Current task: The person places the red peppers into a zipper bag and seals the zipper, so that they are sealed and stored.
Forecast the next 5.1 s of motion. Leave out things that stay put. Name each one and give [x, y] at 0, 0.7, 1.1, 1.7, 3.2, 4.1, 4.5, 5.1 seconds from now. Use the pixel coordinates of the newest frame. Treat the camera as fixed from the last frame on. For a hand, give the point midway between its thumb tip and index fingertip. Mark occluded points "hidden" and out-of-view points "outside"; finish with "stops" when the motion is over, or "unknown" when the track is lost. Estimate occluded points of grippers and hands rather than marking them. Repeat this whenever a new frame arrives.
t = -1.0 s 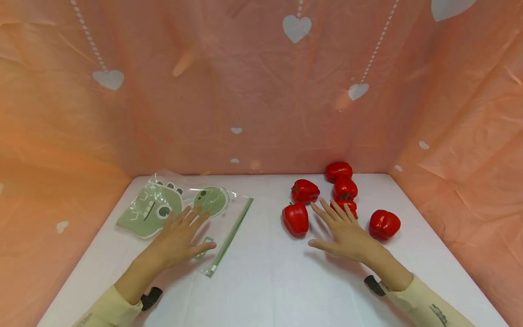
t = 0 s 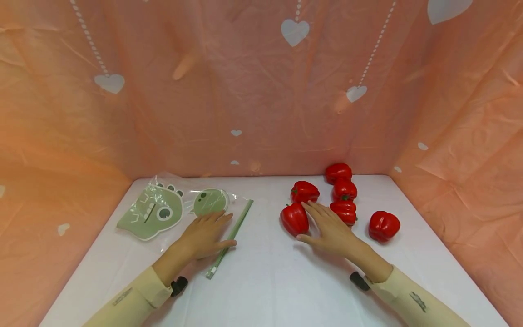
clear zipper bag with green dinosaur print: [186, 219] [185, 218] [183, 218] [187, 218] [195, 216] stops
red bell pepper: [294, 220] [290, 217] [287, 218] [275, 218] [258, 217] [251, 214] [247, 210] [239, 211]
left hand: [230, 228] [225, 232] [219, 233] [223, 234] [231, 219] [229, 217] [232, 216] [233, 216]
right hand: [299, 223] [294, 219] [293, 220] [280, 221] [263, 220] [257, 215] [252, 212] [245, 212]

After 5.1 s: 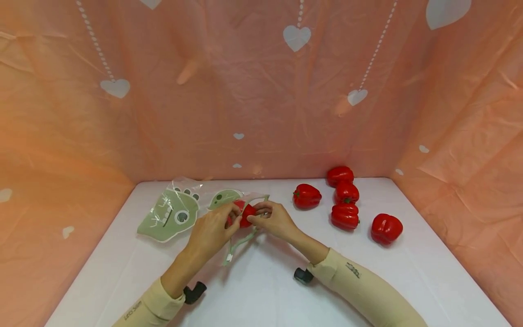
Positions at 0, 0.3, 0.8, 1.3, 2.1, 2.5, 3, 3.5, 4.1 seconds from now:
red bell pepper: [242, 213] [239, 213] [229, 218] [228, 225] stops
right hand: [247, 214] [245, 215] [244, 217] [256, 216] [281, 205] [295, 196] [303, 191] stops

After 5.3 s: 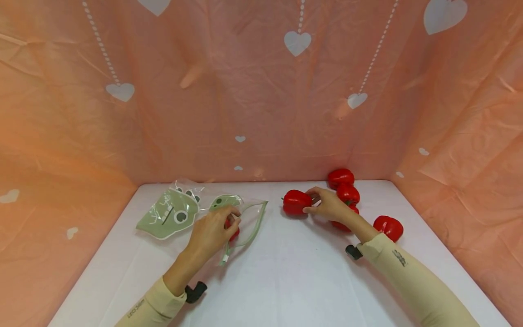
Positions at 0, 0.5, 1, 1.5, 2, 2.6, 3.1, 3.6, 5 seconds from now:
red bell pepper: [229, 226] [229, 226] [229, 226] [229, 226] [230, 226] [230, 226] hidden hidden [213, 220]
red bell pepper: [297, 203] [288, 208] [277, 214] [266, 220] [257, 220] [255, 219] [250, 217] [247, 216] [240, 215]
right hand: [302, 202] [294, 209] [282, 217] [272, 221] [263, 221] [260, 218] [257, 219] [253, 218] [248, 219]

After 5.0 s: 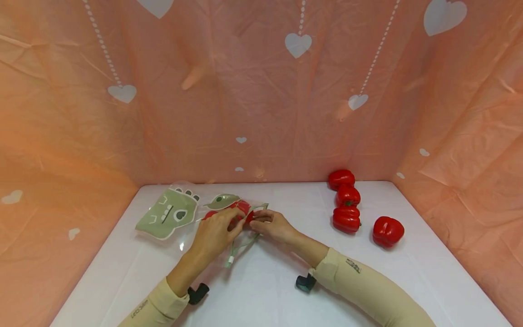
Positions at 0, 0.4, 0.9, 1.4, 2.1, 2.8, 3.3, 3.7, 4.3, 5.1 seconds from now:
red bell pepper: [346, 219] [346, 219] [346, 219] [346, 219] [346, 219] [346, 219] [346, 219] [347, 219] [346, 220] [319, 221]
right hand: [249, 220] [255, 222] [272, 221] [291, 218] [317, 215] [338, 213] [346, 218] [350, 220] [349, 222] [325, 224]

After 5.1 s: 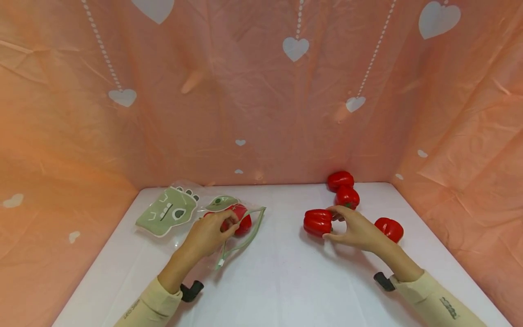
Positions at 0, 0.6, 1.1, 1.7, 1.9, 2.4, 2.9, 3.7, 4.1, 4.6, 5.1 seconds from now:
red bell pepper: [212, 222] [213, 221] [213, 221] [213, 221] [213, 221] [213, 222] [213, 223] [208, 223] [205, 222] [204, 221] [200, 221]
red bell pepper: [318, 223] [293, 229] [274, 234] [254, 236] [250, 236] [244, 238] [242, 238] [241, 237] [236, 236] [235, 236] [229, 237]
right hand: [324, 225] [298, 232] [278, 236] [259, 237] [254, 238] [248, 239] [244, 238] [246, 240] [240, 237] stops

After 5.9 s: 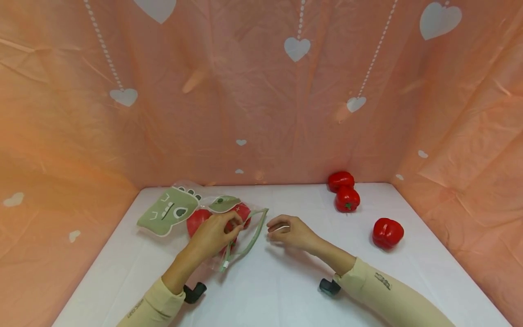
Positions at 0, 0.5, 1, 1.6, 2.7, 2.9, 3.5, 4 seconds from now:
red bell pepper: [347, 199] [347, 199] [347, 199] [347, 199] [347, 200] [347, 200] [346, 200] [334, 201]
right hand: [266, 232] [290, 220] [312, 210] [335, 194] [344, 193] [345, 195] [343, 197] [332, 199]

